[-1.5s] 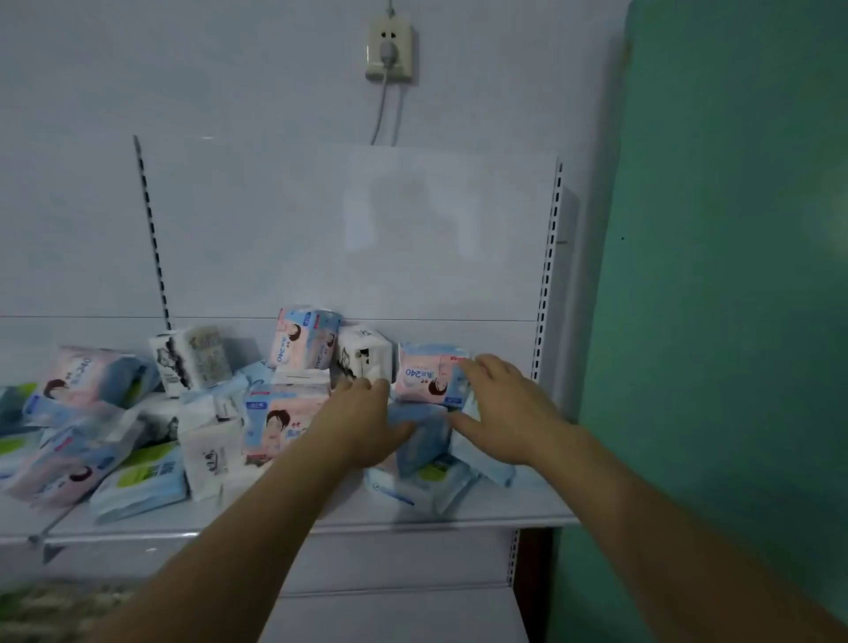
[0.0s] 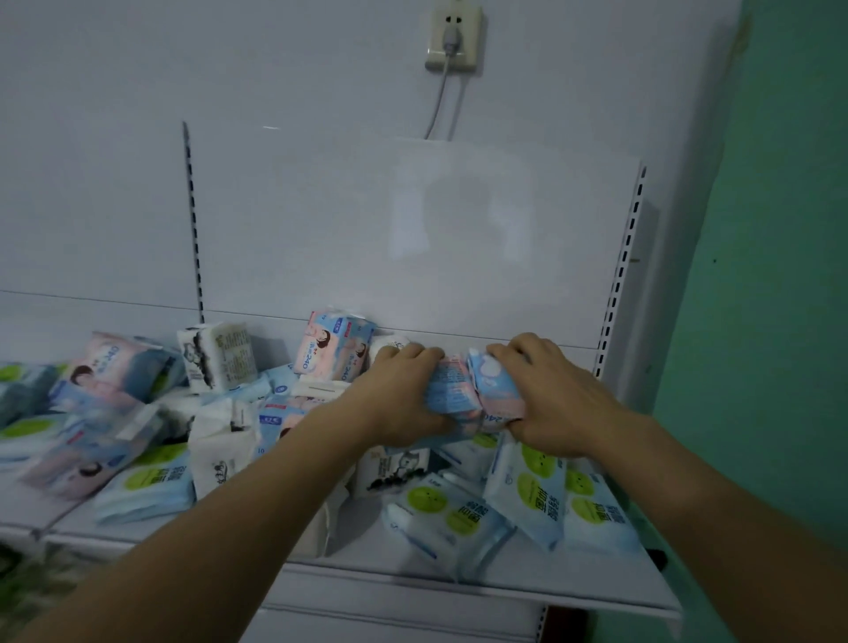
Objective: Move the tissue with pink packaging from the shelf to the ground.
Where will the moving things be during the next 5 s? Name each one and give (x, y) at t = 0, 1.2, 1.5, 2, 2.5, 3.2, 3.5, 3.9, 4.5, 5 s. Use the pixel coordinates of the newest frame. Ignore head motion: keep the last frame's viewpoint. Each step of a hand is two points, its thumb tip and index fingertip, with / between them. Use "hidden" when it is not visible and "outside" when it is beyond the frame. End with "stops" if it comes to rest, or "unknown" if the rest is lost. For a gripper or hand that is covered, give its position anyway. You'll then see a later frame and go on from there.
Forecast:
pink and blue tissue pack: (447, 388) outside outside outside hidden outside outside outside outside outside
pink and blue tissue pack: (496, 384) outside outside outside outside outside outside outside outside outside
left hand: (463, 418)/(444, 349) outside outside outside unknown
right hand: (499, 419)/(488, 338) outside outside outside outside outside outside outside outside outside

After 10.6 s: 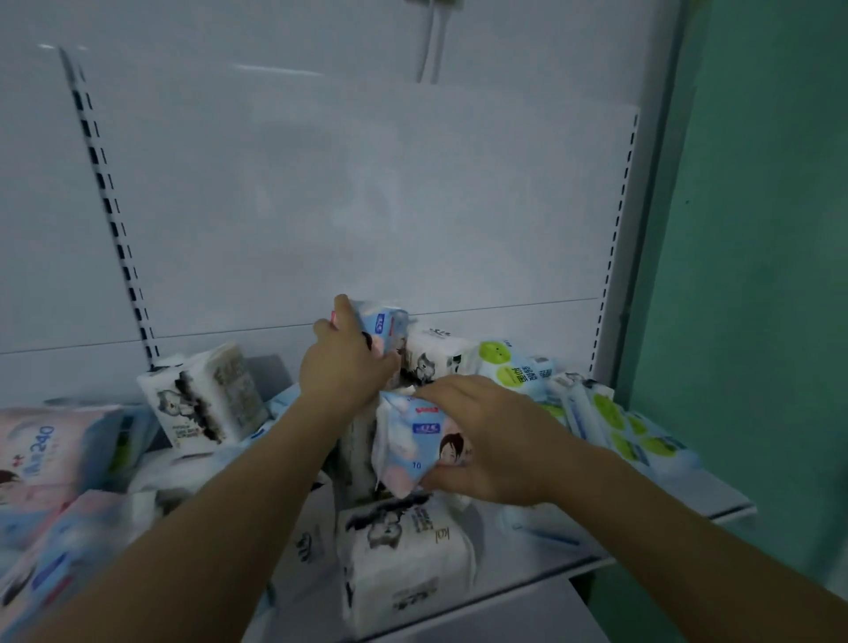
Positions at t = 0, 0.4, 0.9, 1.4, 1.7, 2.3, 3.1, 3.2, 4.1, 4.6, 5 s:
pink and blue tissue pack: (376, 334) (365, 304) (280, 355) outside hidden hidden hidden hidden hidden hidden hidden
pink and blue tissue pack: (421, 443) (438, 353) (353, 343) (53, 475) hidden hidden hidden hidden hidden hidden hidden
left hand: (397, 354)/(347, 303) (370, 343)/(332, 267) (276, 405)/(274, 280) outside unknown
right hand: (416, 475)/(412, 391) (429, 388)/(439, 311) (351, 380)/(340, 292) (77, 546)/(28, 420) unknown

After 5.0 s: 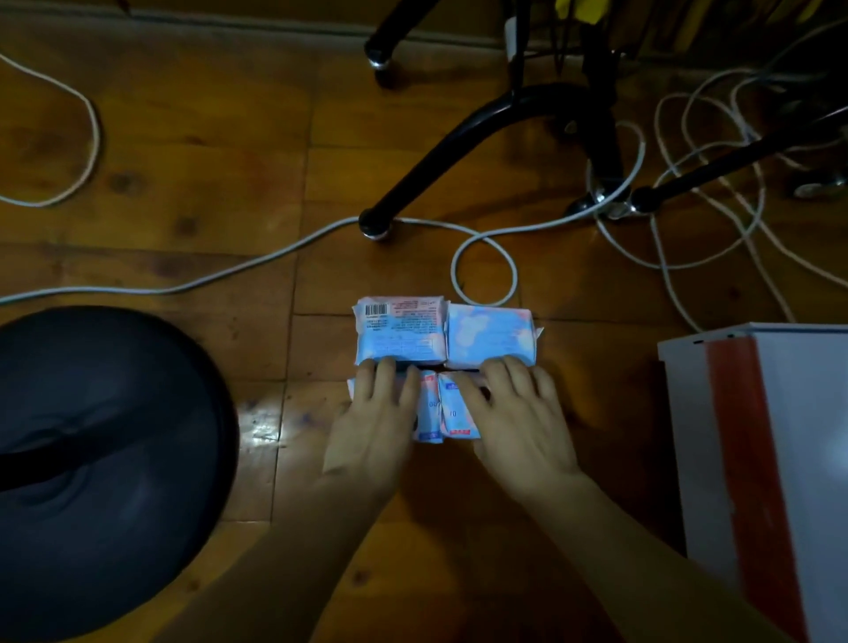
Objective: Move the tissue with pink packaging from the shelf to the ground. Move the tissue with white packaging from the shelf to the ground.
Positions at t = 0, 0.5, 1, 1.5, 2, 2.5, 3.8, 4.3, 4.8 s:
pink and blue tissue pack: (417, 406) (398, 408) stops
left hand: (414, 422)/(414, 358) (409, 440)/(389, 348) unknown
right hand: (483, 436)/(470, 376) (482, 458)/(507, 368) unknown

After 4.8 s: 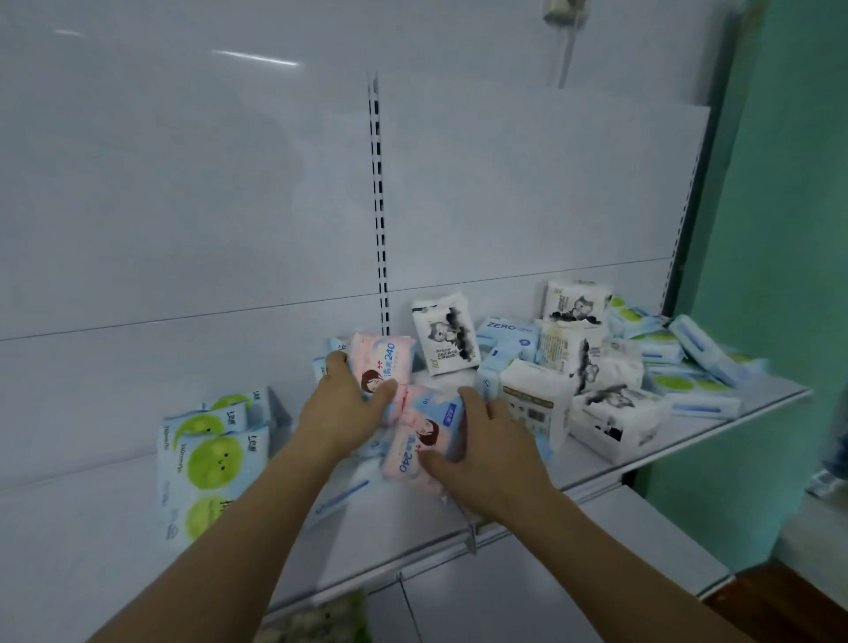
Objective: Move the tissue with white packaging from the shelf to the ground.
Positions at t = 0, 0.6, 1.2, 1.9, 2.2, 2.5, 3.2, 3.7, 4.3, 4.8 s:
pink and blue tissue pack: (380, 370) (344, 402) (333, 371) (54, 539) hidden hidden hidden hidden hidden hidden
pink and blue tissue pack: (424, 437) (400, 423) (400, 384) (167, 484) outside hidden hidden hidden hidden hidden
left hand: (392, 381)/(352, 365) (343, 423)/(325, 351) (344, 393)/(309, 327) (97, 581)/(33, 436) unknown
right hand: (420, 448)/(460, 388) (412, 447)/(407, 366) (406, 412)/(423, 330) (187, 516)/(110, 404) unknown

